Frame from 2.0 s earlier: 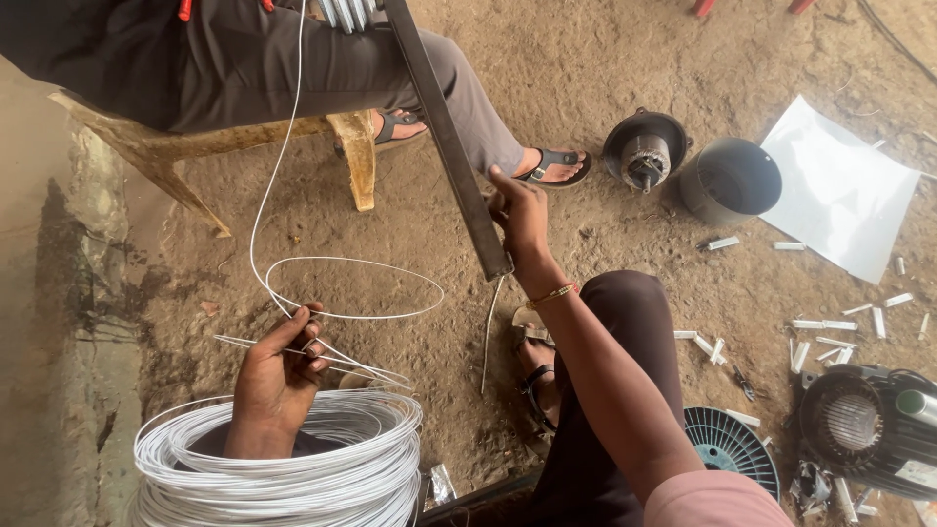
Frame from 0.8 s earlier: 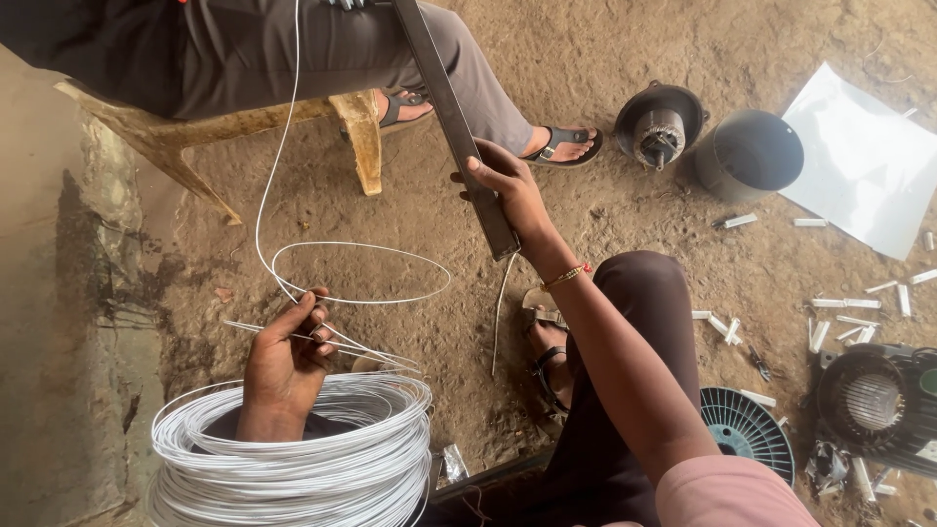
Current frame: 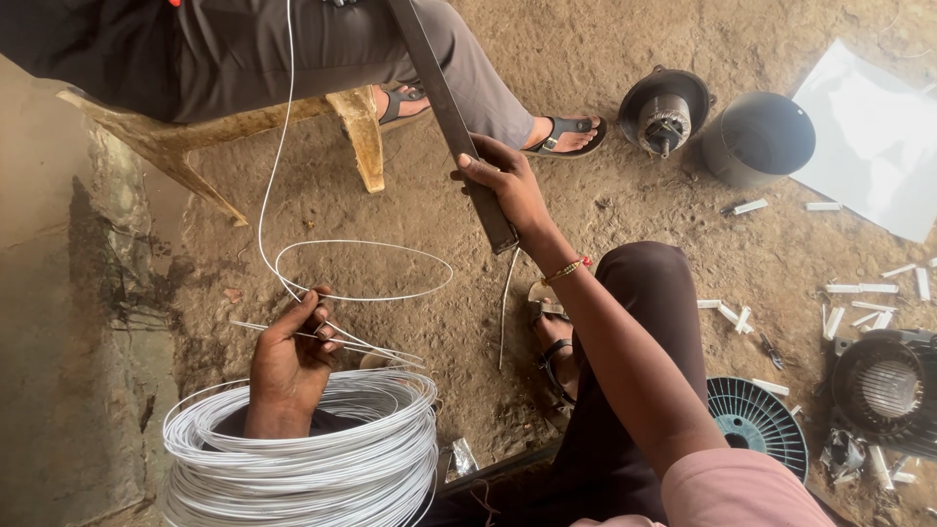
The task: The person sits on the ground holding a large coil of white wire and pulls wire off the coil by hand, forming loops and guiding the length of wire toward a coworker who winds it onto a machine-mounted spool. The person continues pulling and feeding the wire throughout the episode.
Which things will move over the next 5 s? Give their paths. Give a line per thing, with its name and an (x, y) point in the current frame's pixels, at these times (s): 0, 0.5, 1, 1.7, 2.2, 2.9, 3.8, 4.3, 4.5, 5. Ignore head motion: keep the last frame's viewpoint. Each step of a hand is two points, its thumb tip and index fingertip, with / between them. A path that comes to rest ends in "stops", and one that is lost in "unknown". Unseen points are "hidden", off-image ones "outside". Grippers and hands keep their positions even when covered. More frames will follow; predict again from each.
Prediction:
long dark metal bar: (452, 123) (453, 122) (453, 126) (450, 135) (444, 142) stops
right hand: (461, 158)/(454, 139) (460, 159)/(455, 138) (459, 159)/(455, 138) (454, 161)/(452, 144) (444, 174)/(449, 151) stops

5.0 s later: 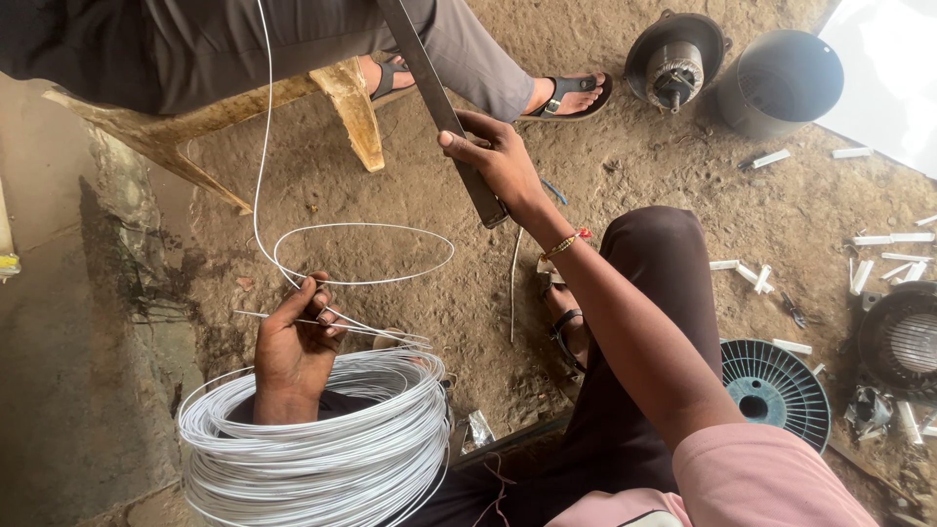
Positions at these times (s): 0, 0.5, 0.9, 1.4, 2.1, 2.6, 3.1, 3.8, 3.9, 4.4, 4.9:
coil of white wire: (313, 439) (313, 439) (324, 420) (357, 400) stops
long dark metal bar: (442, 111) (438, 111) (427, 104) (427, 95) (430, 99) stops
left hand: (303, 283)/(321, 277) (301, 284)/(319, 278) (293, 292)/(310, 286) stops

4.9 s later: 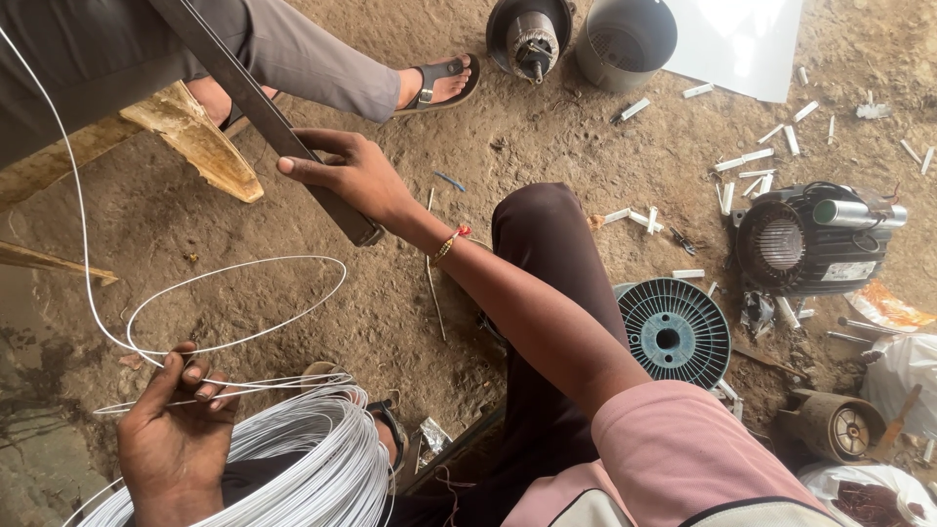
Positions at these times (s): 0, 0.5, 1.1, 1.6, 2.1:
long dark metal bar: (268, 122) (273, 128) (272, 137) (273, 142) (289, 148)
right hand: (283, 167)/(291, 136) (280, 170)/(286, 138) (280, 176)/(284, 155) (281, 174)/(283, 153) (298, 161)/(292, 158)

